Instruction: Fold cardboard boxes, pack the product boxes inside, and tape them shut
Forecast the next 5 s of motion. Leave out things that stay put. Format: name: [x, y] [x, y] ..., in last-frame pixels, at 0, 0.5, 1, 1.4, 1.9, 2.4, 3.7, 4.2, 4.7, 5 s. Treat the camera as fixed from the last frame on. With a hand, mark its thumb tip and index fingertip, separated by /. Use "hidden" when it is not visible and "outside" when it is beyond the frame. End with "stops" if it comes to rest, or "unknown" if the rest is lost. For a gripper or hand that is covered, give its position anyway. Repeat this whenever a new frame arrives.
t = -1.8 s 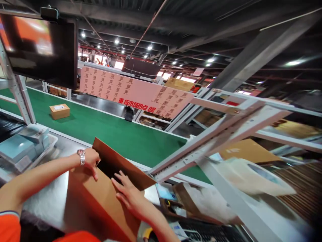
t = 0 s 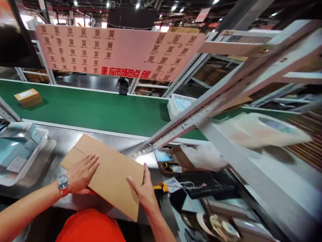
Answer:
brown cardboard box: [105, 175] [103, 173] [108, 176] [105, 176] [98, 185] [102, 184] [99, 179] [104, 177] [100, 172] [99, 171]
yellow tape dispenser: [160, 192] [160, 192] [158, 181] [127, 167] [120, 169] [116, 170] hidden [199, 225] [143, 182] [145, 174]
left hand: [92, 194]/[100, 162] [91, 190]/[100, 163] [92, 191]/[101, 163] [95, 191]/[102, 162] [92, 153]/[95, 152] [103, 154]/[98, 165] [82, 145]/[74, 155] [84, 149]/[77, 159] [87, 148]/[79, 158] [85, 147]/[78, 157]
right hand: [129, 174]/[144, 163] [146, 181]/[148, 178] [155, 180]/[157, 177] [141, 166]/[135, 165] [130, 169]/[126, 168] [121, 176]/[119, 167] unknown

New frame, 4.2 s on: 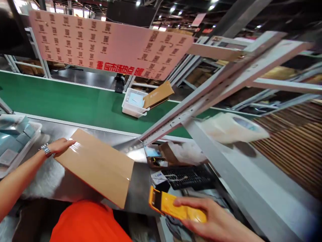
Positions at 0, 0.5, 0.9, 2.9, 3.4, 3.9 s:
brown cardboard box: [96, 168] [92, 164] [92, 163] hidden [81, 146] [73, 151]
yellow tape dispenser: [176, 207] [132, 174] [135, 167] stops
light blue product box: [7, 149] hidden hidden hidden [10, 138] [72, 153]
right hand: [174, 213]/[166, 199] [131, 176]/[132, 169] [132, 170]/[134, 163] unknown

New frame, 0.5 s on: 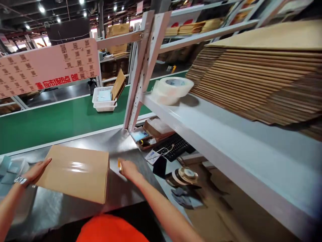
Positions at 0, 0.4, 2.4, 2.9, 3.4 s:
brown cardboard box: [74, 173] [76, 173] hidden [63, 161] [55, 169]
yellow tape dispenser: [121, 166] [125, 158] stops
light blue product box: hidden hidden hidden outside [64, 172]
right hand: [118, 168]/[118, 162] [117, 163]/[119, 155] unknown

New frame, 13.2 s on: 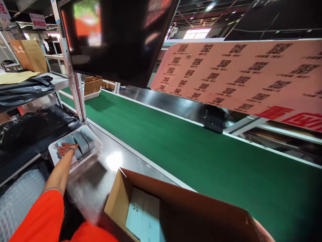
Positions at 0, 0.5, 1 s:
light blue product box: [69, 146] [62, 131] [131, 191]
left hand: [81, 142]/[68, 142] [64, 131]/[51, 128] [119, 186]/[125, 176]

